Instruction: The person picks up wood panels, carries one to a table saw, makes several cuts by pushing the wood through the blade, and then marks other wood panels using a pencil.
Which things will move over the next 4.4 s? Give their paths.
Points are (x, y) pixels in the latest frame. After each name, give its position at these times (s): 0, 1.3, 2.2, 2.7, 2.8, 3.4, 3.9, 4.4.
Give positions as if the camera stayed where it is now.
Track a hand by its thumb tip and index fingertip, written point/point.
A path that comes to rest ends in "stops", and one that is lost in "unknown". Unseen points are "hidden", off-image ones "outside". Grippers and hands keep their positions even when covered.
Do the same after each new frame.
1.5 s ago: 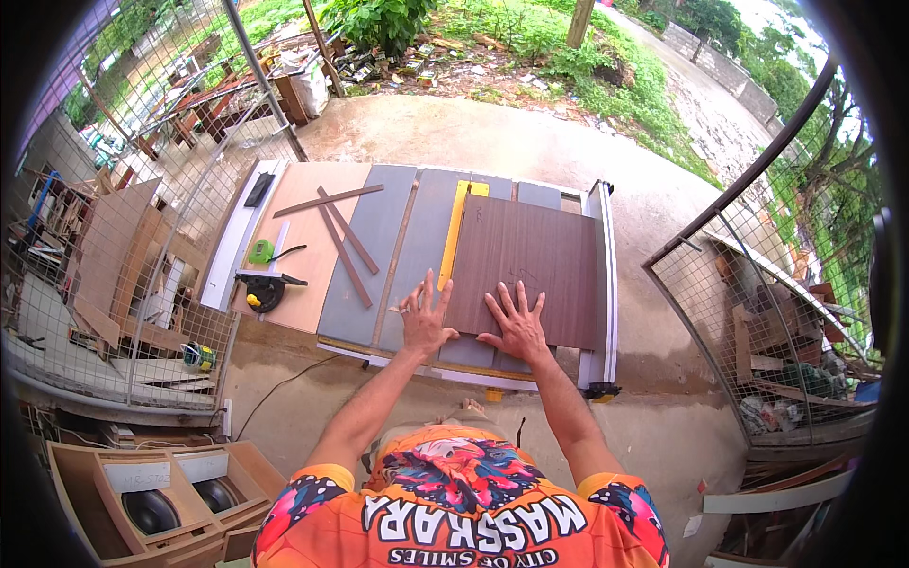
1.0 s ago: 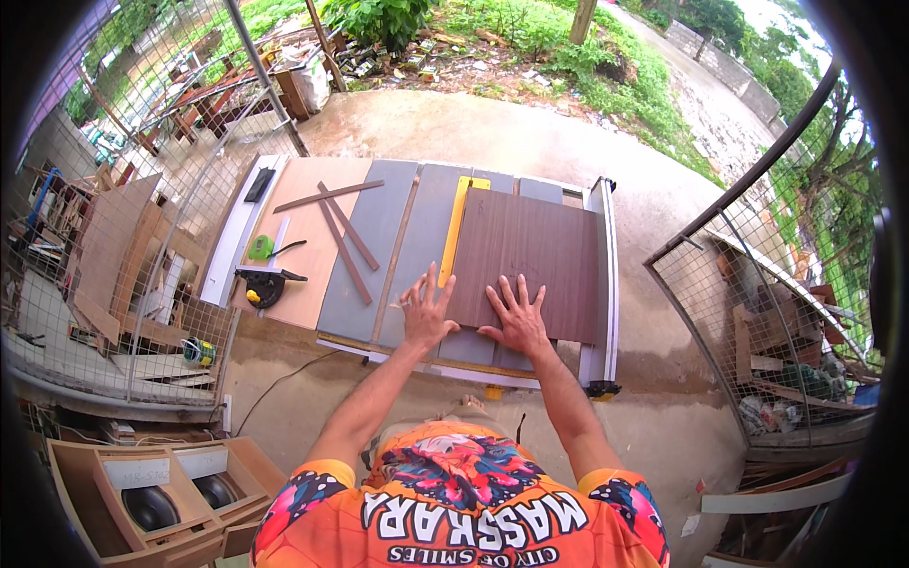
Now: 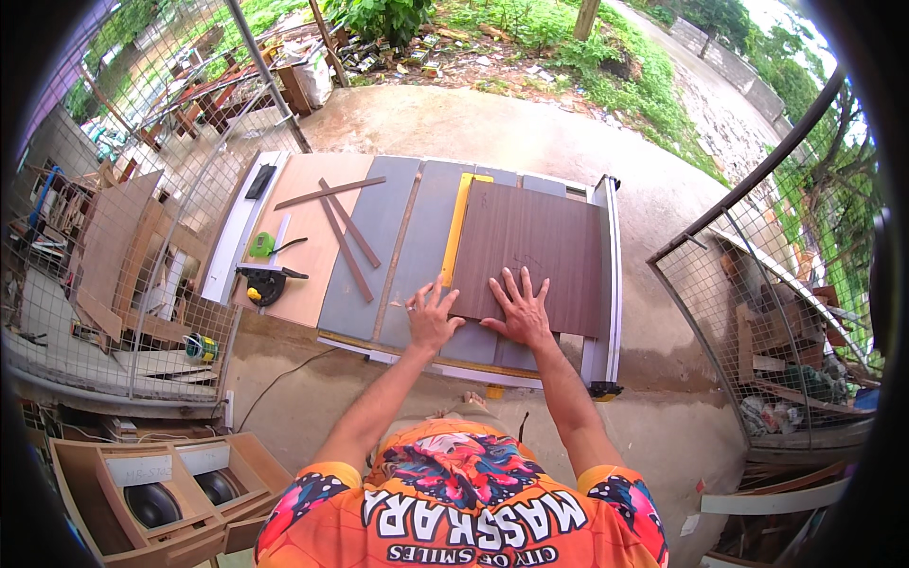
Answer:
left hand: (461, 325)/(456, 295) (374, 450)/(365, 441) (374, 444)/(365, 437) (375, 443)/(364, 438) (376, 443)/(365, 437) (375, 444)/(363, 436) (371, 453)/(358, 444) (373, 454)/(359, 445)

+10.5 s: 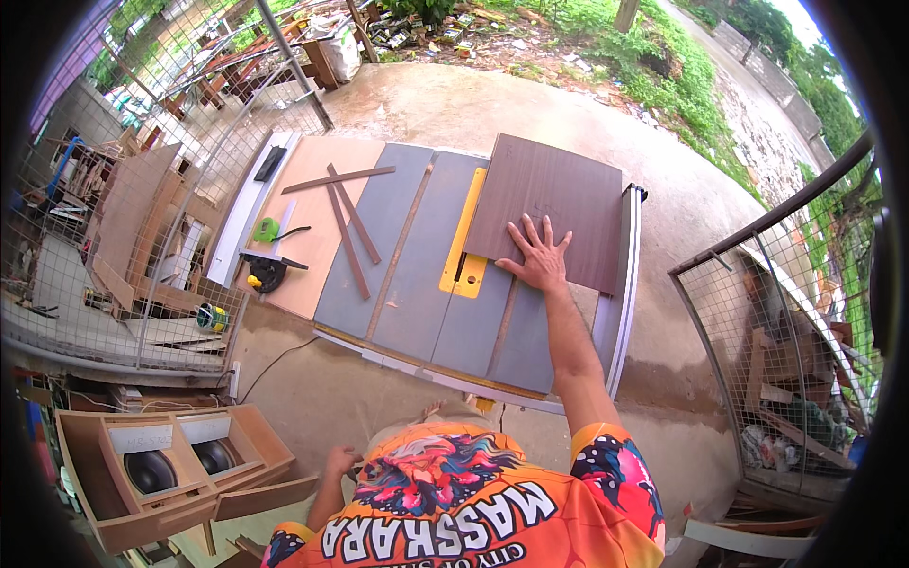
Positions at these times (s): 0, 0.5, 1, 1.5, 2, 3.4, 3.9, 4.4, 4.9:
dark brown wood panel: hidden hidden (552, 200) (552, 200) (551, 200) (554, 187) (555, 180) stops
thin wood strip: hidden hidden hidden hidden hidden hidden hidden (485, 164) (384, 154)
left hand: (362, 459)/(352, 450) (364, 462)/(353, 453) (368, 467)/(360, 458) (377, 480)/(375, 472) (458, 402)/(452, 394) (537, 238)/(529, 248) (539, 228)/(531, 241) stops

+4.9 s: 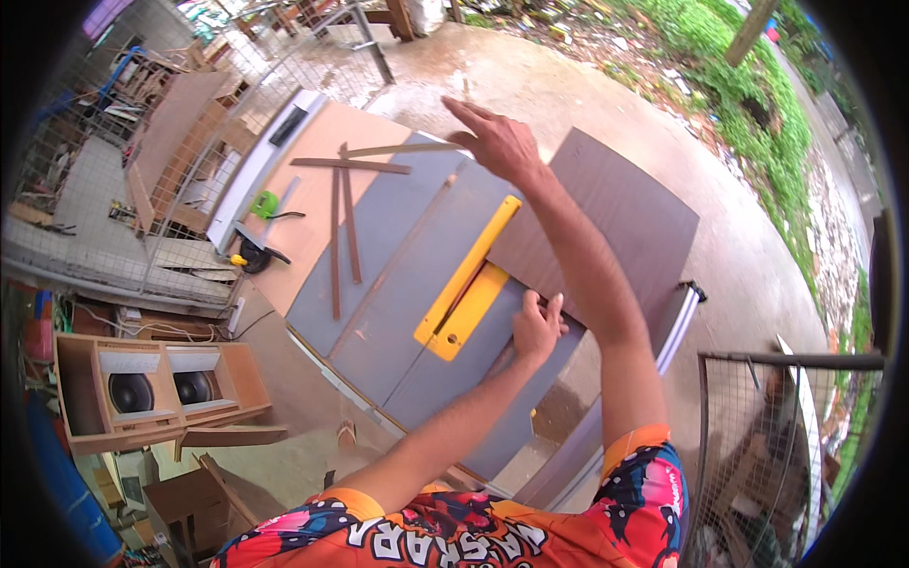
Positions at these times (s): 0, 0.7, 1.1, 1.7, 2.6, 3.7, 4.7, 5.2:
dark brown wood panel: (599, 234) (601, 237) (605, 227) (618, 153) (199, 492) outside outside outside
thin wood strip: (403, 148) (378, 157) (378, 157) (378, 157) (378, 157) hidden hidden hidden
left hand: (562, 296)/(546, 302) (579, 290)/(562, 292) (442, 453)/(448, 453) (318, 503)/(317, 507) (170, 512)/(169, 497) outside outside outside
right hand: (471, 138)/(464, 103) (618, 319)/(613, 281) (640, 285)/(640, 270) (681, 173)/(698, 143) (177, 421)/(154, 387) (385, 314)/(394, 310) (230, 547)/(230, 537) outside

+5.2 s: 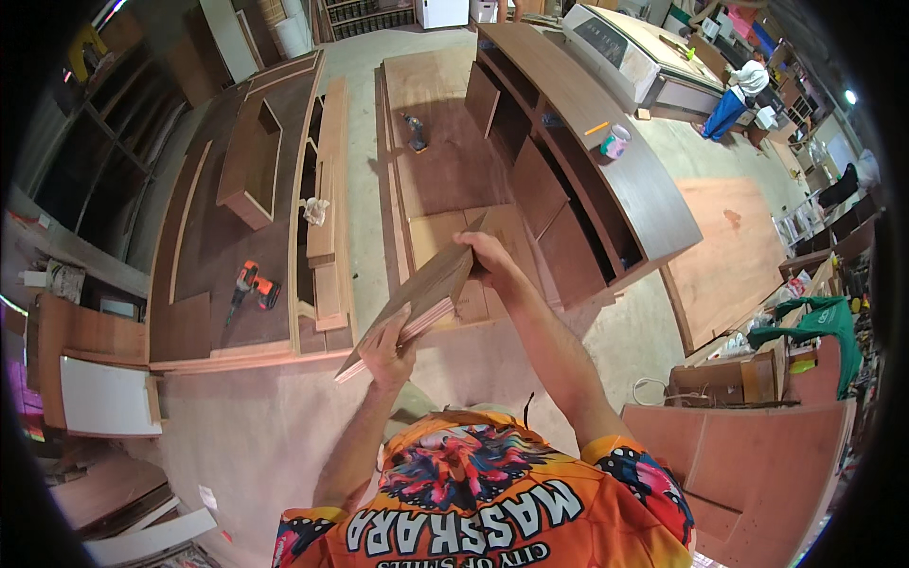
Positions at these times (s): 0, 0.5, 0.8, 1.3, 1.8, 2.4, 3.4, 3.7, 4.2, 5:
dark brown wood panel: (419, 302) (426, 163) (464, 119) (480, 135) (494, 150) (503, 148) (499, 140) (502, 133) (509, 134) (508, 146)
left hand: (415, 332)/(405, 312) (389, 253)/(390, 227) (375, 226)/(373, 216) (386, 200)/(378, 201) (399, 172)/(395, 167) (397, 166)/(394, 165) (391, 163)/(389, 162) (389, 166)/(387, 163) (392, 157)/(392, 153) (395, 158)/(397, 156)
right hand: (457, 229)/(448, 244) (441, 160)/(450, 155) (468, 116)/(474, 113) (482, 131)/(486, 124) (493, 145)/(498, 142) (510, 146)/(515, 142) (502, 142)/(509, 137) (507, 138)/(515, 129) (526, 180)/(541, 175) (532, 182)/(540, 177)

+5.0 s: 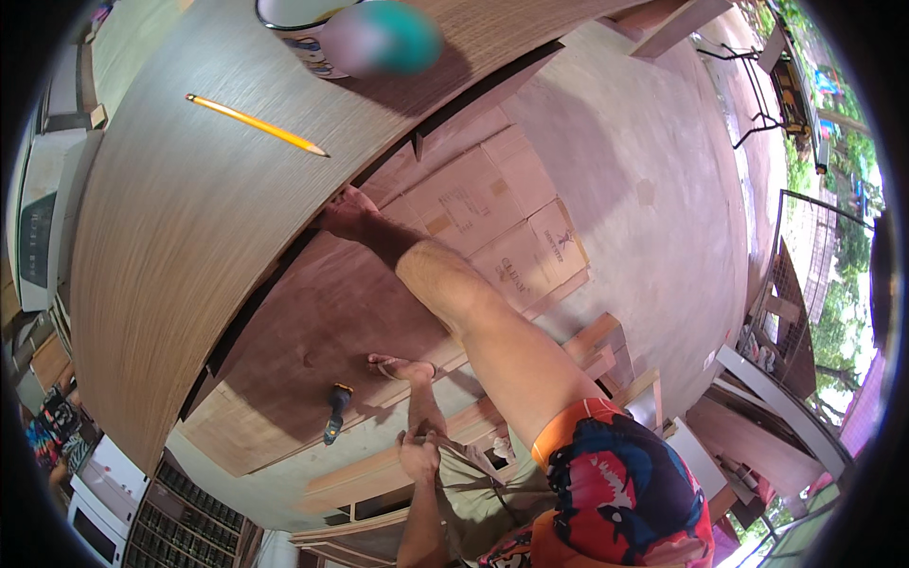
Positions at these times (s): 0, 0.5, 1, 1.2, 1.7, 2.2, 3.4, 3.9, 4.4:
dark brown wood panel: (277, 291) (276, 291) (329, 238) (329, 238) (294, 277) (263, 315) (263, 315) (262, 318) (270, 308)
right hand: (324, 217)/(304, 207) (324, 220)/(300, 212) (328, 217)/(306, 206) (330, 217)/(307, 205) (355, 209)/(341, 198) (334, 230)/(314, 215) (336, 231)/(311, 216) (260, 324)/(236, 322) (258, 315)/(238, 320)

